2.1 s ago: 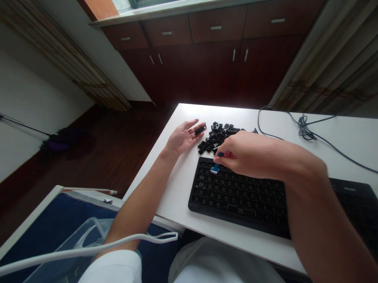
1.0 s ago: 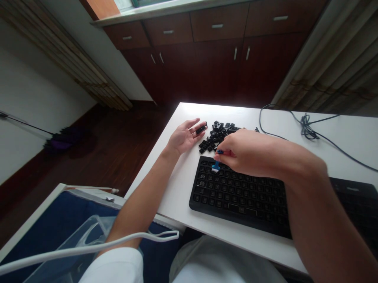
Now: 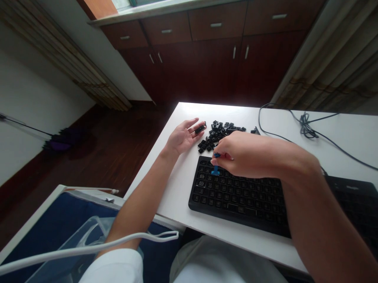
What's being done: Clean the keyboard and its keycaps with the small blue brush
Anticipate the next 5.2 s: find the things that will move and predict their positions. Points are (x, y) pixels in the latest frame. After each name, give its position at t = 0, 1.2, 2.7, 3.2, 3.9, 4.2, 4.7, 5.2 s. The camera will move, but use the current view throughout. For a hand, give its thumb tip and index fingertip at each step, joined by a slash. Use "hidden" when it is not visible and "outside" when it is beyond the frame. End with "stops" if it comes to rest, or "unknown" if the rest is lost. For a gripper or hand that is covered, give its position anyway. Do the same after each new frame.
small blue brush: (216, 166) (214, 160) (215, 166) (216, 164) (215, 167) (214, 173) (218, 170) (218, 176)
left hand: (195, 121)/(198, 119) (199, 126)/(199, 120) (199, 130)/(199, 119) stops
right hand: (217, 161)/(227, 169) (215, 156)/(225, 162) (216, 163)/(226, 168) (219, 161)/(228, 166) (216, 165)/(230, 172) (214, 168)/(227, 174) (221, 166)/(231, 171) (218, 171)/(233, 176)

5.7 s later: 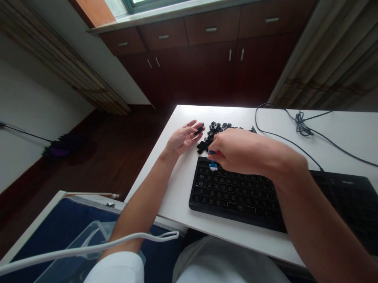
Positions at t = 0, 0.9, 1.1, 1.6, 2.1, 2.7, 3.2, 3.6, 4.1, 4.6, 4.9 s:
small blue brush: (212, 160) (210, 162) (210, 181) (209, 180) (208, 171) (207, 155) (204, 171) (208, 176) (207, 192) (205, 177) (209, 193)
right hand: (213, 158)/(223, 163) (211, 158)/(219, 162) (210, 173)/(225, 179) (207, 169)/(220, 175) (209, 163)/(220, 170) (208, 155)/(217, 162) (207, 168)/(220, 176) (210, 171)/(226, 181) (211, 189)/(226, 194) (207, 175)/(224, 181) (213, 191)/(227, 197)

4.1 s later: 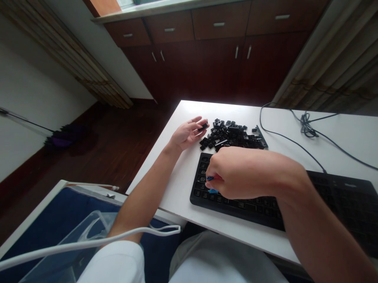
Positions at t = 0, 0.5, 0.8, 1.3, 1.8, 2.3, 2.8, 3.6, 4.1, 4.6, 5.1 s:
small blue brush: (211, 186) (210, 171) (213, 187) (212, 188) (212, 191) (215, 190) (218, 188) (222, 202) (219, 183) (220, 187) (217, 182)
right hand: (215, 183)/(231, 189) (212, 169)/(229, 176) (217, 185)/(231, 191) (213, 183)/(228, 190) (214, 186)/(229, 192) (218, 187)/(231, 192) (219, 182)/(236, 188) (221, 191)/(237, 196) (219, 174)/(230, 181) (222, 180)/(232, 187) (222, 179)/(235, 186)

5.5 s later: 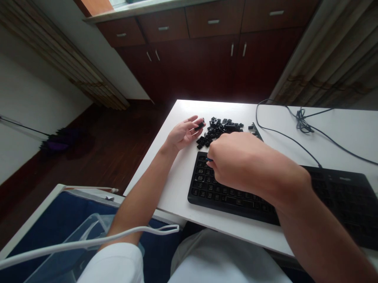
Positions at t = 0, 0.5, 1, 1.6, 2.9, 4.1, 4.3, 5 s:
small blue brush: (210, 161) (208, 158) (213, 174) (213, 171) (211, 171) (209, 167) (212, 153) (212, 146)
right hand: (214, 164)/(223, 172) (214, 161)/(223, 167) (216, 170)/(226, 176) (215, 165)/(225, 171) (211, 164)/(226, 169) (209, 159)/(221, 166) (213, 150)/(221, 158) (213, 141)/(223, 150)

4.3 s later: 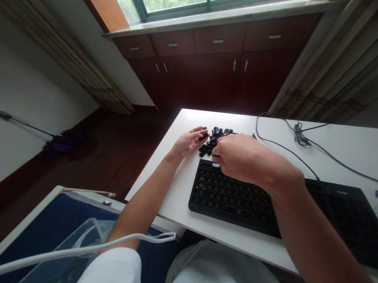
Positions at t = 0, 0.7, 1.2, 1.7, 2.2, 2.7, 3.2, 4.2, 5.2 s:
small blue brush: (215, 161) (214, 155) (212, 153) (210, 156) (215, 160) (217, 158) (217, 157) (223, 158) (230, 150)
left hand: (202, 136)/(202, 128) (205, 134)/(205, 129) (206, 132)/(206, 128) (204, 132)/(203, 128) (204, 133)/(203, 128) (205, 138)/(204, 129) (205, 136)/(204, 128) (203, 129)/(205, 129) (203, 131)/(205, 128)
right hand: (216, 159)/(223, 166) (216, 150)/(225, 159) (213, 150)/(217, 158) (211, 153)/(217, 161) (214, 154)/(222, 161) (217, 154)/(226, 162) (220, 152)/(226, 160) (225, 153)/(231, 159) (232, 150)/(240, 157)

